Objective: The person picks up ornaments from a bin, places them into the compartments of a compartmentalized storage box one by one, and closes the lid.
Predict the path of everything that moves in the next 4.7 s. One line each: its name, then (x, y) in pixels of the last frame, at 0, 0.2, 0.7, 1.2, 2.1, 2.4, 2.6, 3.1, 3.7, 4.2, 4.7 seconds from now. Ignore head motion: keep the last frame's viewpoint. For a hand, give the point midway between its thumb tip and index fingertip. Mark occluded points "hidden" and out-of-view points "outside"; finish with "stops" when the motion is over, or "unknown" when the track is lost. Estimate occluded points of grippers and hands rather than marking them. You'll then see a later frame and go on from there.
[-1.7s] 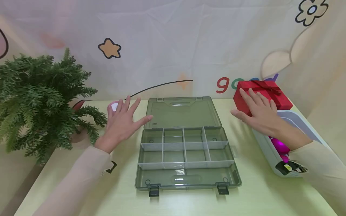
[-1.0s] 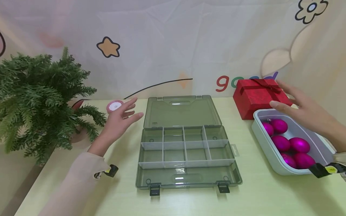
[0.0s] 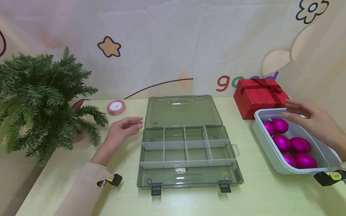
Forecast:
magenta ball ornament: (281, 126) (281, 126) (281, 126) (280, 125) (281, 126) (283, 122) (283, 115) (257, 104) (207, 107) (177, 119) (161, 125)
left hand: (146, 121) (147, 124) (149, 129) (149, 131) (149, 129) stops
right hand: (278, 108) (277, 112) (277, 119) (275, 123) (276, 125) (279, 121) (280, 115) (256, 106) (208, 107) (179, 118) (163, 125)

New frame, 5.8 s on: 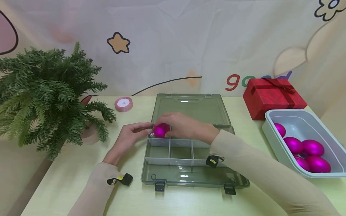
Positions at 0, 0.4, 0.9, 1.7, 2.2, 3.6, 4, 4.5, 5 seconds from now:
magenta ball ornament: (292, 146) (292, 146) (292, 146) (292, 146) (292, 146) (294, 140) (298, 126) (283, 111) (236, 112)
right hand: (164, 131) (165, 131) (185, 123) (248, 112) (276, 115) (286, 136) (294, 123) (281, 109) (237, 111)

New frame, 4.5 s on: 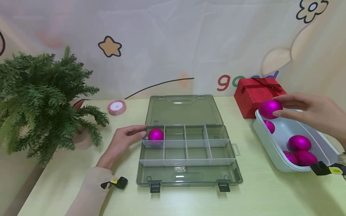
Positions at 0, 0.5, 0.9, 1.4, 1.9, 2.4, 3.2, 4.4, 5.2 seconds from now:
magenta ball ornament: (270, 109) (227, 111) (196, 116) (178, 124) (173, 131) (176, 133) stops
right hand: (269, 107) (228, 110) (199, 114) (180, 122) (174, 130) (176, 132) (200, 118) (264, 117) (264, 126)

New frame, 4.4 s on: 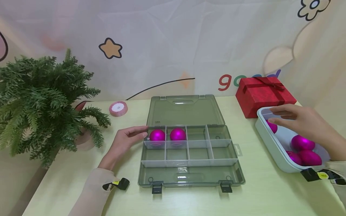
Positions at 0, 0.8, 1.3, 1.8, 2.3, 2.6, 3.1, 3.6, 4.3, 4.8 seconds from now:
magenta ball ornament: (272, 126) (271, 125) (274, 127) (281, 118) (267, 112) (249, 115) (224, 118) (206, 126) (199, 131) (197, 134)
right hand: (266, 116) (266, 124) (267, 125) (278, 116) (267, 112) (251, 115) (225, 118) (206, 124) (201, 129) (199, 131)

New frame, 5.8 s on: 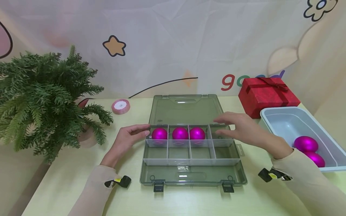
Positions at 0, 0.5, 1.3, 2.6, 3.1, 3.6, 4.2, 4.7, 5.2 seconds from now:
translucent gray compartment storage box: (190, 140) (190, 140) (189, 140) (185, 139) stops
right hand: (214, 126) (236, 124) (266, 121) (296, 133) (300, 139) (298, 142) stops

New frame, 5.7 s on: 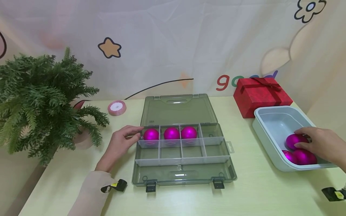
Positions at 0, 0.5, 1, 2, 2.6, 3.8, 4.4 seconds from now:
magenta ball ornament: (296, 142) (293, 136) (279, 122) (228, 117) (213, 123) (210, 133) (210, 133)
right hand: (290, 139) (288, 134) (276, 121) (230, 116) (213, 121) (214, 126) (236, 121)

